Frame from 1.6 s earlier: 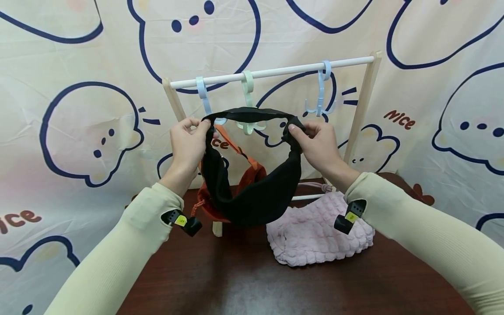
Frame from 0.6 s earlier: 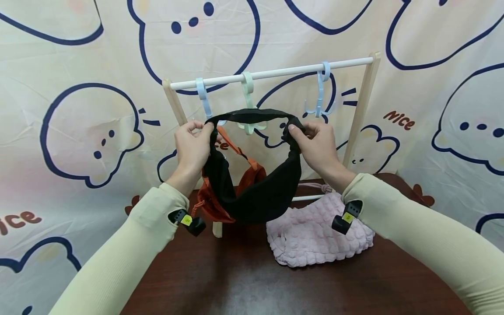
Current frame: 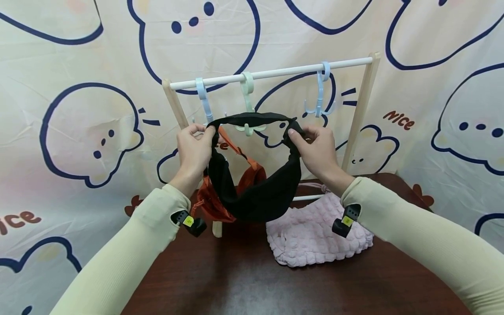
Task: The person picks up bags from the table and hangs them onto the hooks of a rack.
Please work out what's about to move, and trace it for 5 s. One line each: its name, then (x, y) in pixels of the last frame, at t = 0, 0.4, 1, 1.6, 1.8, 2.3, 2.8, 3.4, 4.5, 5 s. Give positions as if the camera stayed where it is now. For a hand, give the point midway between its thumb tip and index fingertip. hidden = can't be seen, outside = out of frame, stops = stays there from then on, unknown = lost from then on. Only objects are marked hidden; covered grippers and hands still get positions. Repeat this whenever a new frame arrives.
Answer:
black shoulder bag: (257, 199) (257, 205) (256, 210) (256, 215) (255, 219) (254, 224) (254, 229) (253, 233) stops
left hand: (208, 129) (210, 136) (212, 139) (215, 146) (217, 149) (219, 155) (221, 158) (224, 162) (229, 168) (232, 170)
right hand: (284, 133) (284, 141) (282, 146) (280, 155) (279, 158) (277, 165) (274, 171) (271, 178) (263, 184) (262, 184)

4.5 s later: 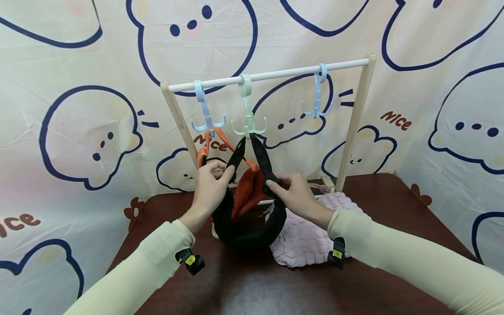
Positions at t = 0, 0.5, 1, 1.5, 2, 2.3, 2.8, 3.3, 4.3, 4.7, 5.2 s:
left hand: (228, 169) (230, 171) (231, 172) (230, 172) (229, 171) (228, 171) (227, 170) (224, 168) (218, 168) (215, 169) (216, 173)
right hand: (262, 184) (261, 185) (259, 185) (259, 184) (260, 183) (262, 181) (266, 178) (270, 177) (280, 175) (283, 177) (288, 184)

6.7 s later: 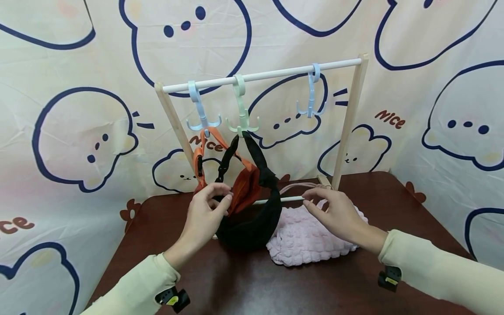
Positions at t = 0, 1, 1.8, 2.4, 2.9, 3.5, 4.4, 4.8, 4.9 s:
left hand: (227, 193) (233, 207) (240, 215) (247, 222) (256, 227) (270, 232) (280, 230) (277, 225) (276, 223)
right hand: (299, 201) (305, 210) (309, 216) (313, 216) (319, 215) (324, 212) (328, 208) (325, 205) (324, 203)

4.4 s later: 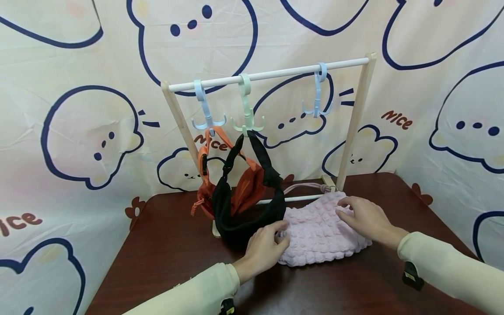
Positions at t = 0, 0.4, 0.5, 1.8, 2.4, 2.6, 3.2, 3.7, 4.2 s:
pink quilted handbag: (318, 233) (318, 233) (318, 233) (319, 232) (317, 233) (317, 233) (318, 234) (319, 240) (321, 248)
left hand: (284, 230) (281, 225) (280, 223) (276, 207) (278, 205) (278, 205) (277, 206) (277, 214) (276, 216)
right hand: (333, 208) (329, 205) (328, 204) (320, 193) (318, 191) (317, 192) (323, 195) (327, 204) (327, 203)

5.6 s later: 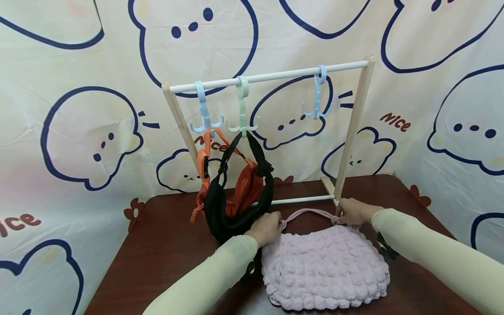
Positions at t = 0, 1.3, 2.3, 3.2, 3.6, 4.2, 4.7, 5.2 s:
pink quilted handbag: (324, 268) (330, 281) (332, 285) stops
left hand: (277, 226) (278, 244) (277, 253) stops
right hand: (332, 222) (338, 237) (341, 243) stops

